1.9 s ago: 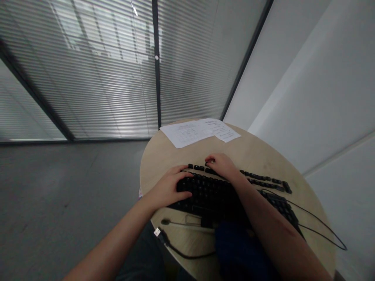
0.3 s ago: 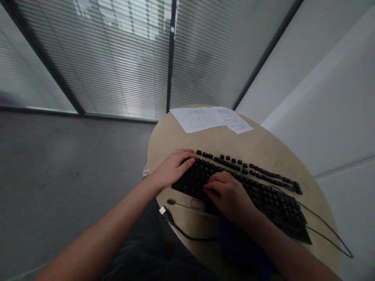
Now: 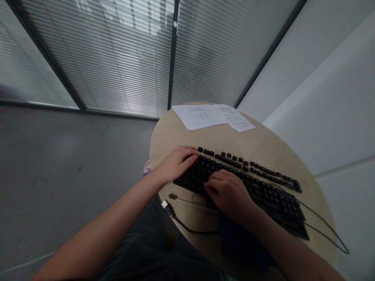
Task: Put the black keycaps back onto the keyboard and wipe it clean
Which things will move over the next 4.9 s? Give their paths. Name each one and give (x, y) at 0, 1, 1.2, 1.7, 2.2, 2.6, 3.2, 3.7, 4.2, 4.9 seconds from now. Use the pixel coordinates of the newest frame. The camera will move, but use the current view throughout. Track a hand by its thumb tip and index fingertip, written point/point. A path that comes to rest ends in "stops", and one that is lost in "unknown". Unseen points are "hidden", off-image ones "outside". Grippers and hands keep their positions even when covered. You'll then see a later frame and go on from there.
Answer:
black keycap: (223, 154) (222, 152) (223, 152) (218, 172) (211, 186) (211, 186) (210, 186) (210, 186) (211, 188) hidden
left hand: (198, 156)/(201, 157) (192, 153)/(196, 153) (191, 151)/(195, 153) (190, 148)/(194, 153) (193, 151)/(194, 155) (194, 152)/(195, 155) (195, 154)/(196, 156) (195, 154)/(196, 157) (195, 157)/(196, 158) (194, 158)/(196, 159)
right hand: (206, 185)/(205, 189) (226, 152)/(224, 152) (224, 152)/(221, 152) (220, 173)/(217, 172) (212, 188)/(209, 188) (212, 186)/(208, 189) (212, 189)/(209, 188) (212, 189)/(207, 186) (211, 191)/(207, 188) (238, 153)/(235, 151)

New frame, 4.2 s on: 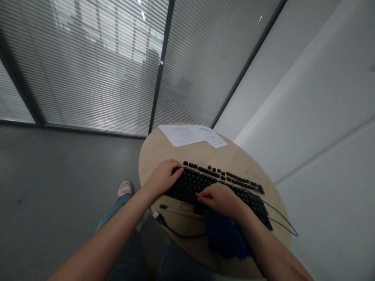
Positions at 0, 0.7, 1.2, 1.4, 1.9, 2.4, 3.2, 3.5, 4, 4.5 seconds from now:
black keycap: (210, 167) (210, 167) (210, 166) (210, 165) (204, 192) stops
right hand: (199, 199)/(194, 198) (218, 165)/(215, 164) (212, 168)/(210, 167) (211, 166)/(210, 166) (205, 195)/(202, 194) (204, 196)/(201, 195) (206, 196)/(202, 196) stops

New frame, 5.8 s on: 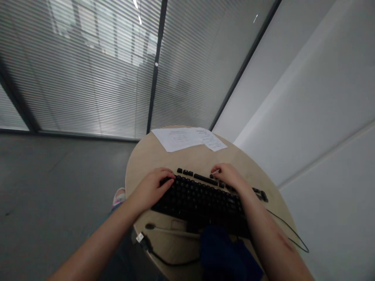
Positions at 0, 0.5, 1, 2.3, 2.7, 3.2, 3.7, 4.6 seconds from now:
black keycap: (212, 176) (214, 174) (205, 204) (205, 205) (205, 205) (203, 205) hidden hidden
right hand: (216, 175)/(212, 173) (216, 175)/(214, 175) (208, 208)/(204, 209) (208, 208)/(207, 211) (207, 208)/(208, 209) (206, 207)/(205, 208) (223, 172)/(223, 173) (223, 176)/(220, 176)

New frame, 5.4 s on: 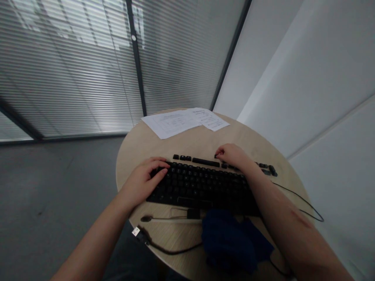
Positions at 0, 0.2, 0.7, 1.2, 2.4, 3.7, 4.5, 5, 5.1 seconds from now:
black keycap: (216, 156) (216, 155) (216, 154) (215, 155) (210, 193) stops
right hand: (218, 157)/(216, 156) (217, 154)/(214, 156) (215, 154)/(213, 155) (215, 155)/(213, 156) (214, 195)/(208, 194) (211, 197)/(206, 192) stops

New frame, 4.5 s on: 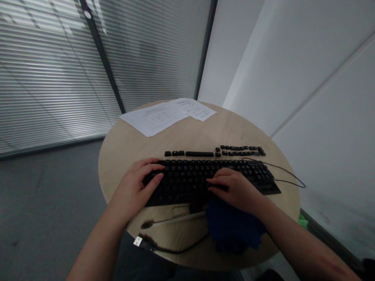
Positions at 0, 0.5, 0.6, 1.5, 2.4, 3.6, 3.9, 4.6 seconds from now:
black keycap: (217, 149) (217, 149) (217, 149) (217, 149) (217, 148) (218, 173) (216, 185) (214, 186)
right hand: (210, 188)/(205, 184) (208, 190)/(204, 186) (208, 189)/(204, 185) (206, 192)/(206, 194) (222, 148)/(218, 148) (218, 175)/(215, 173) (215, 188)/(212, 188) (215, 190)/(212, 189)

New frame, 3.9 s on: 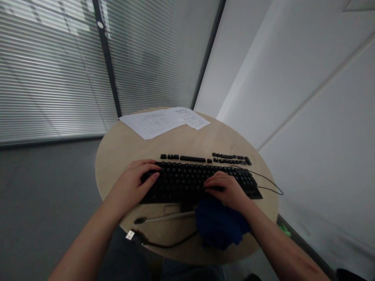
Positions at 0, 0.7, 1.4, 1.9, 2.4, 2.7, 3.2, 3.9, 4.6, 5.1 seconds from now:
black keycap: (214, 155) (214, 155) (214, 155) (212, 154) (213, 183) (210, 189) (210, 187) (208, 190) hidden hidden
right hand: (205, 191)/(203, 190) (205, 193)/(202, 192) (219, 152)/(216, 151) (214, 154)/(212, 153) (216, 184)/(211, 184) (211, 190)/(206, 190) (214, 189)/(208, 189) (212, 190)/(208, 193) (227, 154)/(224, 154) (220, 156)/(218, 155)

